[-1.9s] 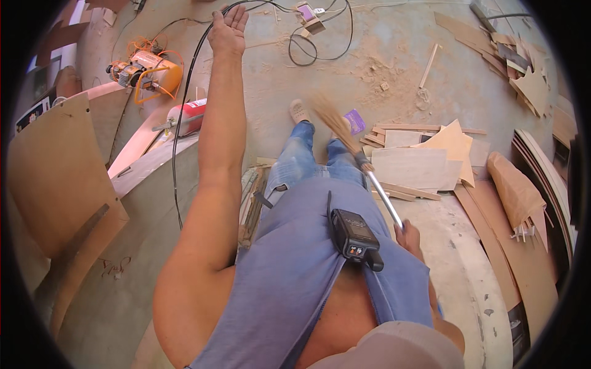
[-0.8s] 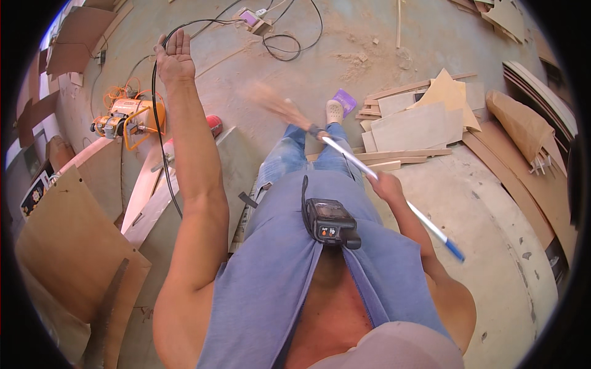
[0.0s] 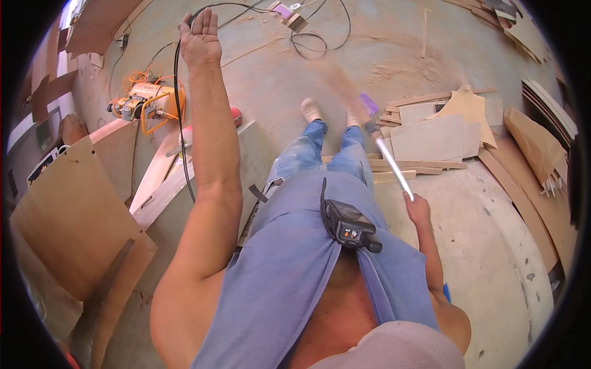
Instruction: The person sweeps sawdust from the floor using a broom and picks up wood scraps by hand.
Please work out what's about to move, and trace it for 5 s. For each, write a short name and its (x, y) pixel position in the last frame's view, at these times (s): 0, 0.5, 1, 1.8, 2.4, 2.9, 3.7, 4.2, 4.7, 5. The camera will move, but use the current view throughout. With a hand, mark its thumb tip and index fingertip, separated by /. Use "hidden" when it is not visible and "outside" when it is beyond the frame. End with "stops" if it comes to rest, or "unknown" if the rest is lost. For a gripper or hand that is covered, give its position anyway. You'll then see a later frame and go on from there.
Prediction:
straw broom with silver handle and blue grip: (388, 157) (298, 98) (398, 118) (373, 125) (390, 130) (354, 130) (331, 100) (365, 129) (371, 112) (364, 101)
black power cable: (188, 22) (167, 19) (165, 22) (193, 36) (216, 116) (223, 141) (215, 120) (248, 127) (239, 120) (230, 118)
power outlet box in wooden frame: (289, 17) (289, 17) (301, 1) (281, 17) (269, 31) (278, 33) (276, 26) (287, 27) (293, 35) (286, 34)
left hand: (177, 27)/(190, 16) (159, 22)/(175, 8) (154, 24)/(169, 9) (188, 38)/(197, 30) (206, 123)/(211, 115) (225, 145)/(221, 148) (204, 130)/(209, 125) (238, 131)/(242, 132) (226, 127)/(232, 126) (219, 127)/(225, 126)
right hand: (406, 192)/(411, 200) (310, 113)/(317, 120) (393, 136)/(392, 147) (380, 144)/(382, 154) (397, 165)/(400, 179) (380, 156)/(389, 169) (357, 130)/(370, 138) (390, 162)/(399, 170) (392, 147)/(401, 159) (389, 137)/(401, 147)

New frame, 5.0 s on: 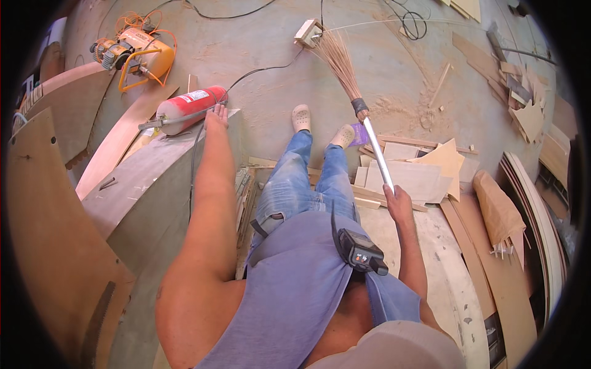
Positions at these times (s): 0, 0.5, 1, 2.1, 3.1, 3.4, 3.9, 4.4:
straw broom with silver handle and blue grip: (374, 143) (375, 137) (376, 124) (366, 173) (391, 125) (422, 143) (408, 99) (430, 138)
black power cable: (218, 101) (219, 110) (266, 68) stops
left hand: (207, 110)/(212, 110) (208, 118)/(215, 120) (196, 152)/(201, 151) (250, 164)/(251, 165) (261, 131)/(262, 133) (274, 62)/(272, 67) (288, 48)/(280, 53) (328, 17)/(318, 22)
right hand: (387, 187)/(393, 196) (387, 179)/(390, 190) (388, 157)/(390, 168) (372, 186)/(377, 186) (398, 153)/(399, 159) (422, 163)/(415, 176) (420, 127)/(419, 138) (430, 160)/(425, 175)

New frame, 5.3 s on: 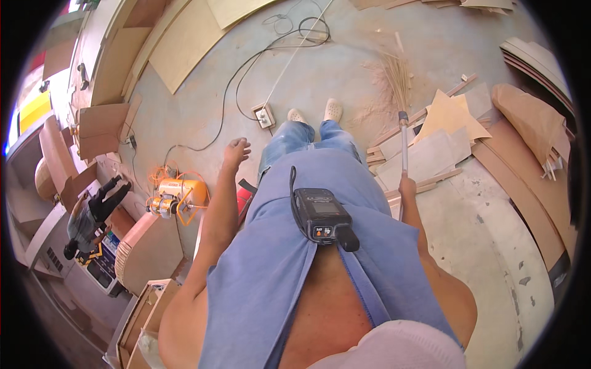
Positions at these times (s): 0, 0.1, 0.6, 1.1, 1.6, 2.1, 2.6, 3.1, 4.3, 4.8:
straw broom with silver handle and blue grip: (404, 148) (408, 151) (402, 143) (366, 117) (365, 121) (348, 103) (331, 104) (335, 91) (324, 73) (370, 91)
left hand: (245, 139)/(244, 139) (253, 134)/(252, 135) (240, 89)/(240, 92) (223, 12)/(225, 15) (223, 46)/(223, 49) (211, 39)/(212, 43) (217, 3)/(218, 8) (204, 9)/(204, 13) (202, 24)/(202, 29) (217, 6)/(216, 9)
right hand: (404, 171)/(403, 183) (407, 179)/(407, 191) (402, 176)/(405, 189) (363, 146)/(366, 163) (365, 155)/(368, 168) (348, 127)/(353, 142) (338, 130)/(346, 148) (331, 123)/(338, 143) (326, 101)/(331, 118) (349, 116)/(351, 131)

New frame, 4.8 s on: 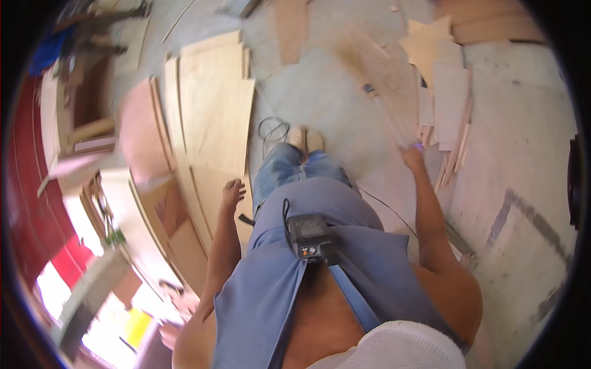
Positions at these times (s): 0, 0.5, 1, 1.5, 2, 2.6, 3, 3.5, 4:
straw broom with silver handle and blue grip: (386, 115) (372, 150) (403, 169) (447, 265) (422, 212) (424, 159) (460, 164) (459, 143) (451, 170)
purple plastic packet: (418, 148) (418, 148) (418, 148) (418, 148) (391, 96) (358, 58) stops
left hand: (239, 180)/(239, 180) (272, 111)/(271, 111) (380, 162)/(387, 157) (425, 257)/(432, 257) (395, 212)/(404, 211) (397, 162)/(403, 160) (430, 178)/(434, 172) (430, 157)/(433, 150) (420, 192)/(427, 187)
right hand: (396, 148)/(405, 153) (395, 217)/(399, 211) (423, 274)/(433, 281) (413, 355)/(414, 353) (397, 318)/(400, 310) (425, 242)/(432, 235) (453, 286)/(455, 277) (465, 258)/(464, 255) (444, 333)/(443, 316)

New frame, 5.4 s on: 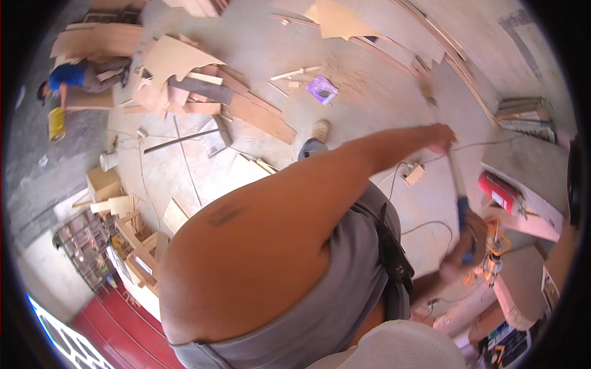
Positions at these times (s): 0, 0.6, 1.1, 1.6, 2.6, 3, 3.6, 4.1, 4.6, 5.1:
straw broom with silver handle and blue grip: (447, 140) (327, 82) (441, 136) (347, 122) (325, 118) (283, 72) (343, 79) (304, 46) (294, 48) (342, 70)
purple plastic packet: (322, 89) (322, 89) (322, 89) (322, 89) (301, 86) (273, 72) stops
left hand: (444, 154)/(451, 146) (345, 102)/(342, 94) (443, 170)/(447, 163) (345, 135)/(349, 129) (334, 136)/(338, 131) (296, 90)/(299, 83) (364, 106)/(365, 98) (332, 71)/(328, 64) (316, 68)/(315, 60) (360, 95)/(366, 85)
right hand: (470, 233)/(471, 222) (372, 166)/(371, 150) (458, 255)/(463, 242) (395, 204)/(391, 192) (380, 189)/(376, 174) (329, 130)/(325, 114) (356, 131)/(361, 125) (322, 119)/(321, 97) (344, 123)/(342, 105) (343, 108)/(341, 97)

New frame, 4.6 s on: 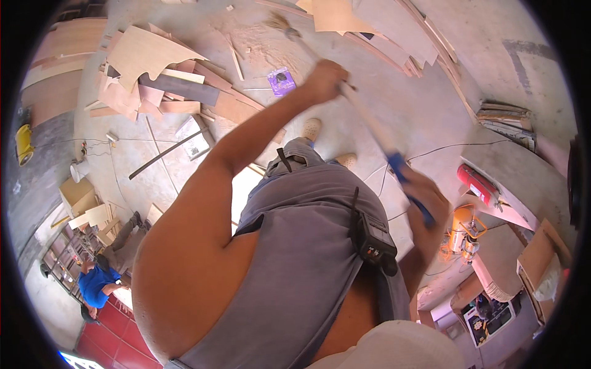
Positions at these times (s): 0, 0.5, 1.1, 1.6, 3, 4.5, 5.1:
straw broom with silver handle and blue grip: (337, 81) (380, 110) (428, 158) (312, 118) (449, 202) (471, 161) (364, 13)
purple plastic packet: (282, 81) (282, 81) (282, 81) (275, 90) (236, 46) stops
left hand: (342, 92)/(343, 85) (378, 120)/(384, 110) (440, 188)/(439, 176) (322, 124)/(318, 118) (434, 205)/(432, 193) (475, 174)/(470, 159) (379, 10)/(374, 19)
right hand: (413, 210)/(413, 192) (414, 196)/(413, 183) (480, 331)/(488, 313) (379, 202)/(376, 196) (441, 357)/(450, 338) (506, 246)/(507, 241) (509, 137)/(507, 137)

